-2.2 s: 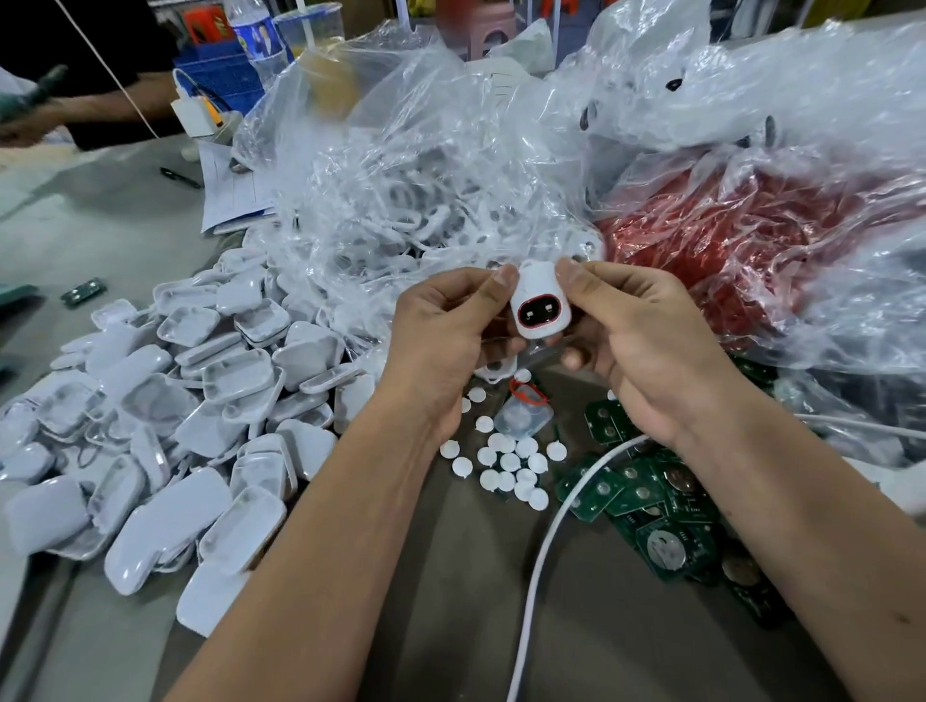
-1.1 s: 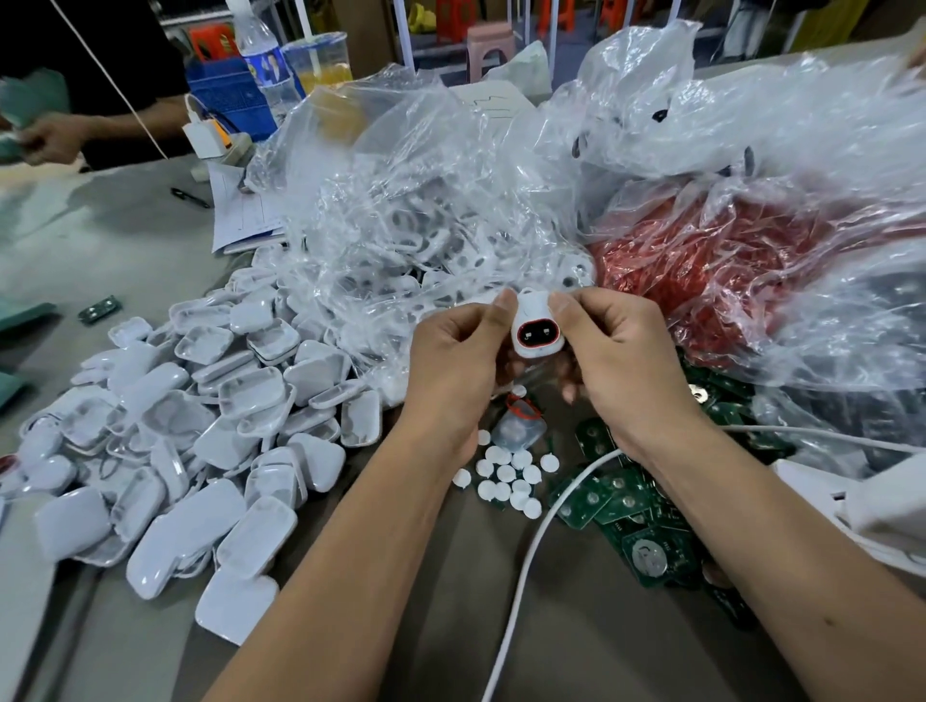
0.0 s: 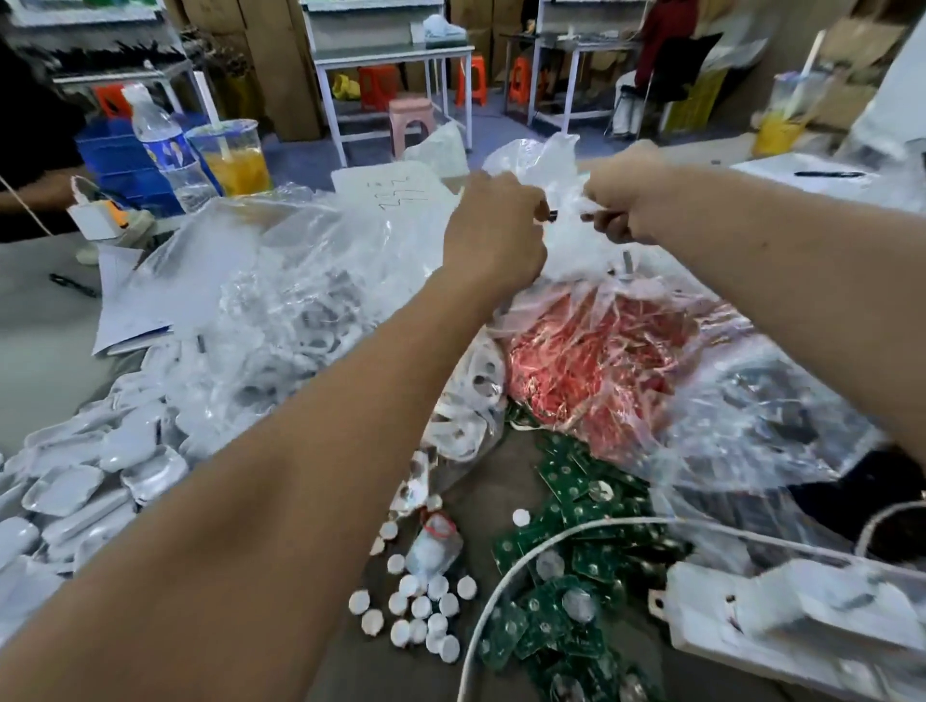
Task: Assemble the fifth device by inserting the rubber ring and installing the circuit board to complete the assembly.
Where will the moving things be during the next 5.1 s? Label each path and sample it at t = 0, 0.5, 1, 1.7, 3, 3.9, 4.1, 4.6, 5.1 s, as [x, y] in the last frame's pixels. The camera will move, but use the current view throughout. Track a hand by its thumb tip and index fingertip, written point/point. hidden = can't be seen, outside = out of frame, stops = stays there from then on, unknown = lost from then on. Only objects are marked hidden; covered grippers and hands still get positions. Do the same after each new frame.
assembled white device with red-rimmed black face: [561, 217] [513, 219] hidden hidden hidden hidden hidden hidden hidden
white front casing with holes: hidden hidden hidden hidden hidden [650, 320] [500, 331] [342, 449] [359, 422]
red rubber ring: [440, 528] [440, 528] [440, 528] [440, 528] [440, 528] [440, 528] [440, 528] [440, 528] [425, 513]
clear plastic bag of assembled devices: [557, 210] [528, 224] [527, 220] [528, 210] stops
left hand: [528, 221]/[541, 210] [487, 258]/[478, 233] [442, 232]/[450, 225] [318, 444]/[336, 414] [502, 369]/[509, 391] [665, 340]/[638, 339] [545, 336]/[506, 360] [334, 395]/[349, 435] [380, 408]/[396, 413]
right hand: [590, 200]/[583, 200] [565, 209]/[548, 206] [532, 225]/[531, 229] [337, 442]/[345, 430] [525, 422]/[529, 420] [797, 465]/[836, 471] [774, 405]/[848, 430] [417, 484]/[414, 499] [423, 515]/[436, 510]

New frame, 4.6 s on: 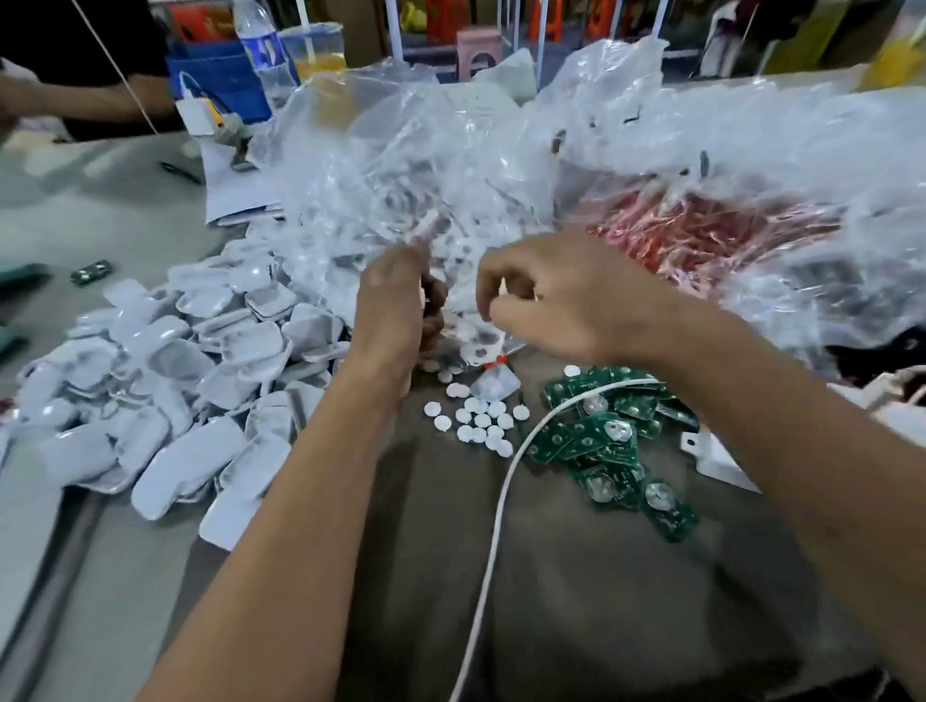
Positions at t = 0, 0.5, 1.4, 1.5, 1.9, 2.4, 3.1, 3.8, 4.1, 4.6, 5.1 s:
white front casing with holes: [424, 290] [438, 272] [484, 283] [484, 283] [488, 288] [483, 288] [487, 285] [476, 276] [492, 278] [504, 288] [521, 285]
red rubber ring: [496, 360] [489, 353] [547, 272] [544, 272] [541, 268] [523, 274] [558, 270] [559, 265] [559, 263] [539, 276] [534, 285]
left hand: [421, 243]/[432, 277] [457, 262]/[470, 268] [536, 276]/[519, 281] [541, 284]/[524, 277] [538, 285]/[534, 276] [521, 285]/[508, 291] [489, 297]/[506, 244] [476, 270]/[488, 224] [501, 258]/[488, 246] [519, 306]/[510, 256] [537, 305]/[517, 267]
right hand: [491, 307]/[487, 321] [488, 349]/[498, 351] [525, 275]/[535, 269] [528, 274]/[538, 271] [529, 275]/[540, 268] [526, 278]/[523, 273] [552, 264]/[547, 263] [553, 263]/[537, 253] [554, 259]/[548, 250] [549, 259]/[542, 252] [544, 269]/[537, 264]

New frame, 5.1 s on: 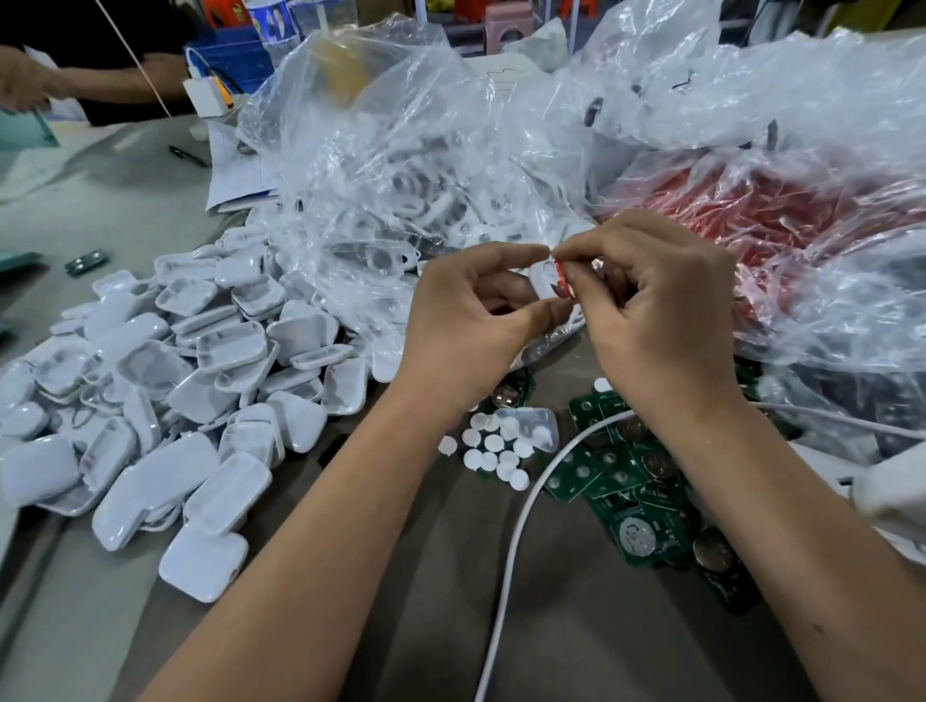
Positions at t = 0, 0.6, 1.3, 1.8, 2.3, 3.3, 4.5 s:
white front casing with holes: [547, 281] [552, 281] [546, 294] [532, 298] [506, 292] [518, 273] [492, 252]
red rubber ring: [563, 281] [564, 278] hidden hidden [515, 291] [498, 268] [496, 261]
left hand: [565, 306]/[543, 259] [569, 312]/[543, 264] [540, 283]/[536, 270] [530, 295]/[532, 276] [500, 282]/[510, 263] [517, 283]/[510, 256] [476, 259]/[481, 256]
right hand: [575, 262]/[567, 255] [577, 261]/[569, 253] [565, 278]/[558, 271] [555, 294]/[546, 285] [529, 292]/[517, 250] [546, 256]/[537, 257] [549, 304]/[564, 267]

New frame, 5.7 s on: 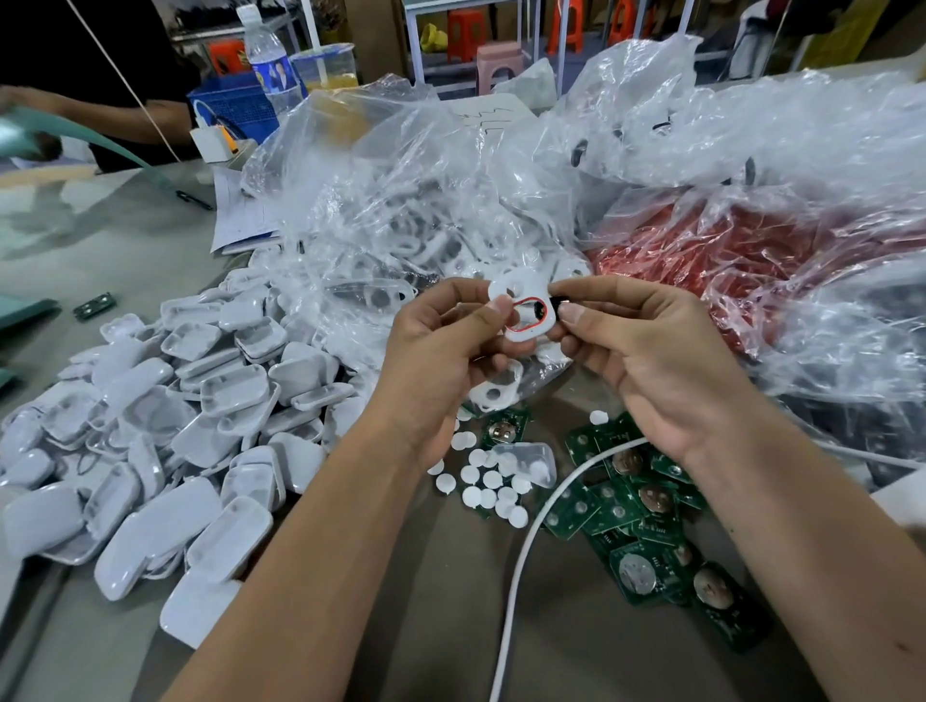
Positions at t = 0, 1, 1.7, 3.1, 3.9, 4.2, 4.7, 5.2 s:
white front casing with holes: [522, 304] [547, 300] [512, 320] [525, 336] [538, 344] [543, 342] [555, 329] [565, 320]
red rubber ring: [525, 314] [552, 311] hidden hidden hidden hidden hidden hidden
black oval insert: [551, 307] [552, 317] [510, 326] [520, 350] [534, 356] [537, 355] [551, 342] [564, 334]
left hand: [505, 303]/[504, 304] [528, 312]/[521, 307] [495, 317]/[518, 319] [514, 357]/[529, 295] [532, 362]/[550, 311] [535, 363]/[550, 310] [572, 366]/[562, 295] [546, 313]/[574, 278]
right hand: [561, 320]/[552, 297] [540, 327]/[564, 283] [572, 296]/[579, 311] [557, 331]/[559, 316] [542, 327]/[546, 320] [545, 329]/[556, 320] [553, 314]/[572, 303] [573, 305]/[572, 285]

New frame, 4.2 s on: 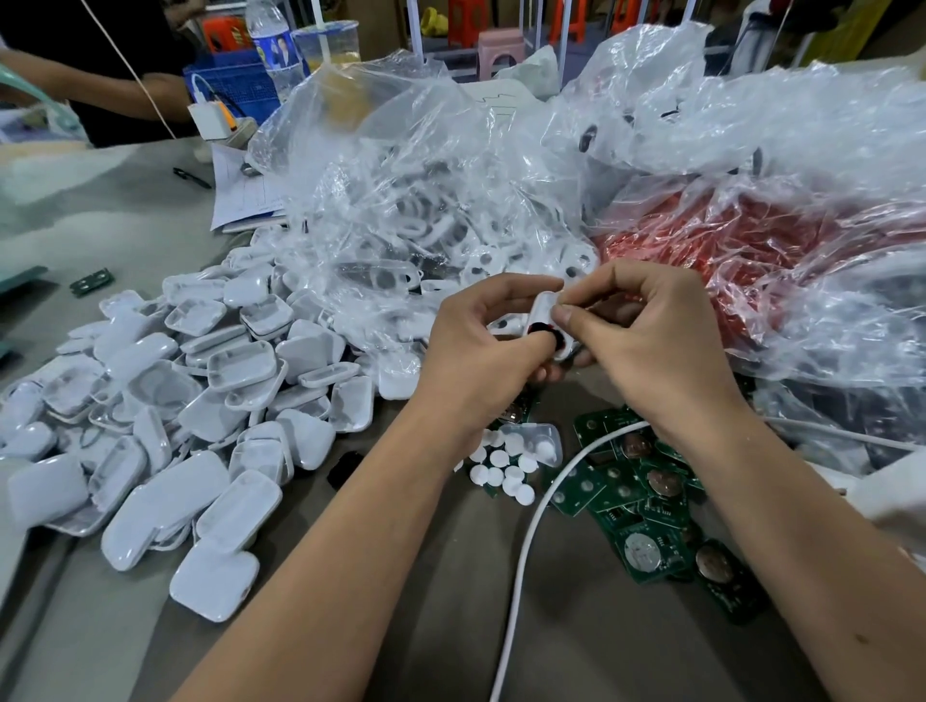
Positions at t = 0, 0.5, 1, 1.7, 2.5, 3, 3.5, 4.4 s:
white front casing with holes: [551, 324] [564, 311] [578, 301] [582, 323] [587, 380] stops
black oval insert: [546, 337] [560, 324] [576, 315] [583, 336] [587, 386] [586, 391] stops
green circuit board: [576, 488] [576, 488] [576, 488] [576, 488] [561, 445] [530, 406] [515, 388] [623, 263]
white cable: [534, 521] [534, 521] [534, 521] [534, 521] [534, 521] [451, 473] [482, 495] [482, 495]
left hand: [543, 345]/[560, 292] [581, 347]/[573, 277] [560, 293]/[587, 259] [563, 312]/[568, 297] [565, 489]/[566, 426] [533, 385]/[531, 377] [504, 364]/[512, 354] [534, 390]/[604, 351]
right hand: [553, 311]/[566, 302] [563, 296]/[581, 286] [587, 285]/[584, 268] [584, 303]/[597, 299] [560, 360]/[592, 349] [562, 335]/[591, 334] [574, 328]/[592, 348] [626, 271]/[618, 248]

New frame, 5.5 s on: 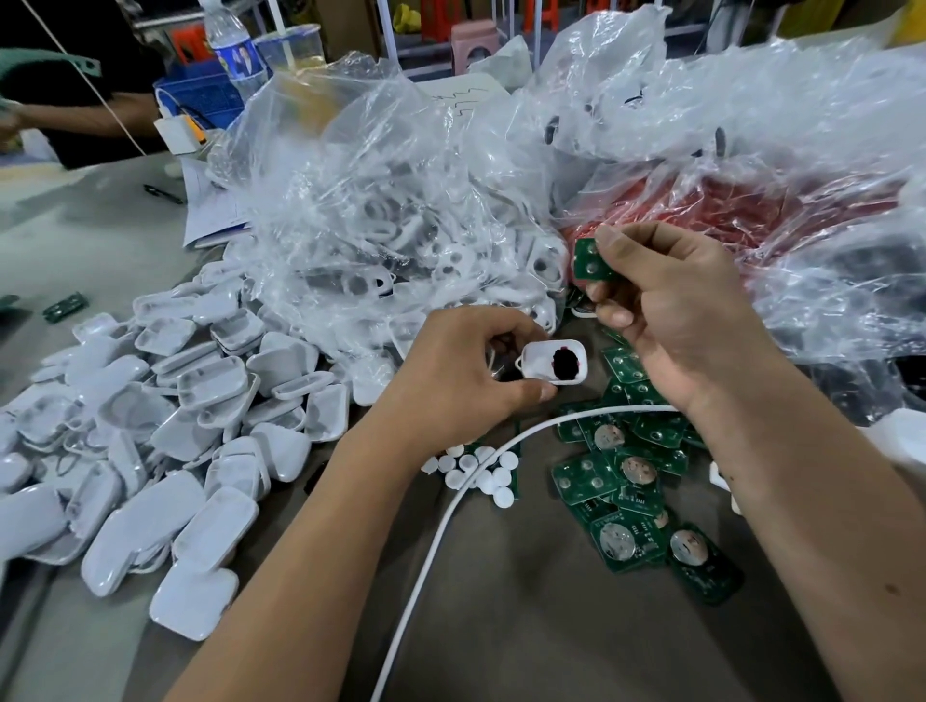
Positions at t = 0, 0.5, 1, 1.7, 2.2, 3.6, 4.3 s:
green circuit board: [593, 261] [579, 304] hidden hidden hidden hidden hidden
left hand: [554, 388]/[547, 345] [548, 388]/[536, 348] [555, 389]/[531, 349] [559, 348]/[530, 343] [535, 323]/[519, 336] [523, 311]/[520, 335] [511, 304]/[504, 292]
right hand: [597, 239]/[607, 251] [620, 303]/[588, 265] [570, 187]/[565, 192] [565, 197]/[565, 195] [559, 204]/[561, 200] [637, 140]/[635, 123] [553, 270]/[532, 266]

